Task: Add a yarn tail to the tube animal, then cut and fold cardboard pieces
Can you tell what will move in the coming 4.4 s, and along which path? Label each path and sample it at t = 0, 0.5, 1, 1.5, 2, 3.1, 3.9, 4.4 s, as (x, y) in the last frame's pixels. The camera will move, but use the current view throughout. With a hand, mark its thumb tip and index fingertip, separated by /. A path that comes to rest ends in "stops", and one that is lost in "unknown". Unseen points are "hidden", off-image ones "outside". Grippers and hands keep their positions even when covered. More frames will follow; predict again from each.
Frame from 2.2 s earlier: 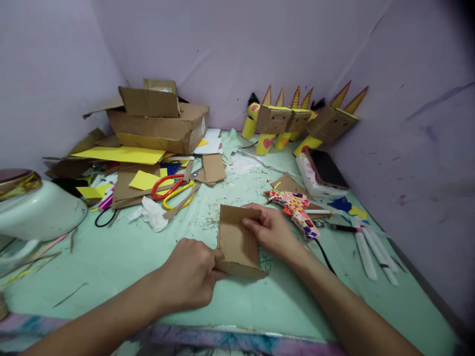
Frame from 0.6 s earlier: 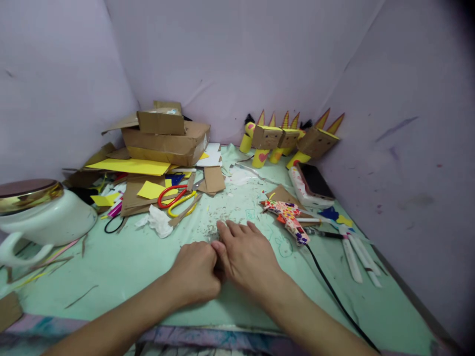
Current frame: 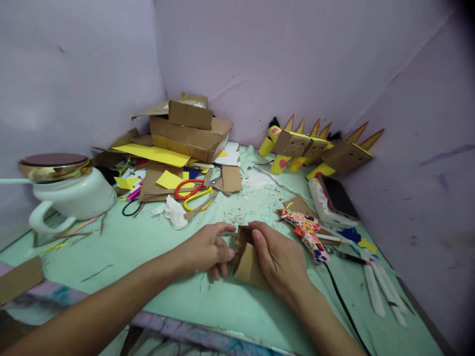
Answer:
small folded cardboard piece with tape: (248, 259) (287, 245) (280, 243) (279, 242) (277, 236) (259, 233) (254, 245) (254, 246)
left hand: (236, 257)/(237, 233) (301, 284)/(265, 208) (287, 272)/(265, 208) (286, 268)/(266, 208) (284, 267)/(261, 204) (266, 240)/(261, 219) (254, 225)/(249, 221) (246, 207)/(248, 212)

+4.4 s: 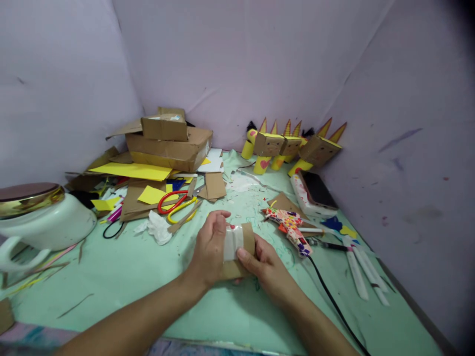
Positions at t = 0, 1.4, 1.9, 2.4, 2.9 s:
small folded cardboard piece with tape: (236, 251) (253, 237) (252, 237) (249, 236) (247, 224)
left hand: (224, 213)/(230, 217) (253, 249)/(240, 258) (251, 236)/(242, 242) (249, 229)/(239, 239) (252, 237)/(243, 241)
right hand: (235, 247)/(230, 238) (277, 216)/(267, 233) (275, 218)/(268, 235) (268, 217)/(260, 234) (254, 220)/(252, 233)

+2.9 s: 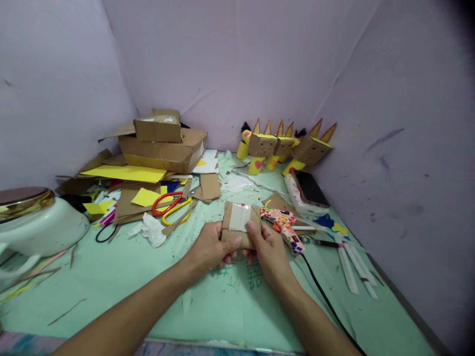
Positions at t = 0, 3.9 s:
large cardboard sheet with flaps: (157, 129) (209, 196)
left hand: (246, 237)/(237, 241) (178, 194)/(176, 184)
right hand: (247, 220)/(246, 232) (295, 173)/(256, 181)

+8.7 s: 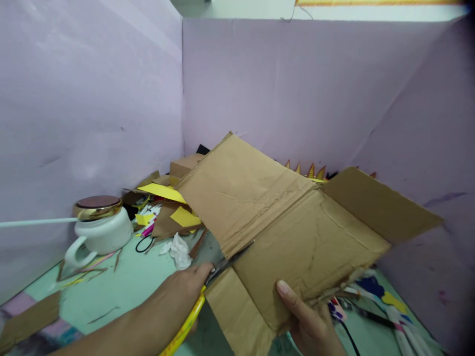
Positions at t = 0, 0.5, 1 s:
right hand: (283, 281)/(285, 255) (276, 284)/(283, 257) (273, 283)/(281, 259)

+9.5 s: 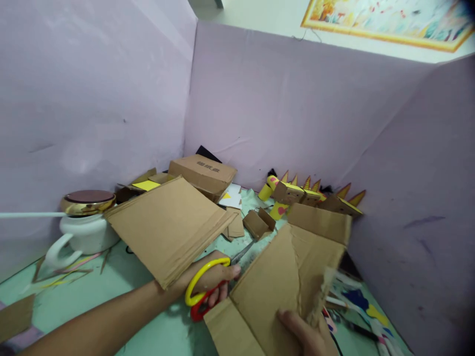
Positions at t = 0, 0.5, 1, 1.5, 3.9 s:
large cardboard sheet with flaps: (281, 282) (241, 256) (241, 256) (241, 256) (347, 275)
flat creased cardboard panel: (169, 225) (164, 230) (171, 208) (182, 176) (194, 156)
scissors with red and yellow handles: (215, 281) (211, 277) hidden hidden (200, 240)
left hand: (242, 263)/(223, 295) (228, 265)/(230, 280) unknown
right hand: (277, 299)/(273, 288) (224, 233)/(226, 229) unknown

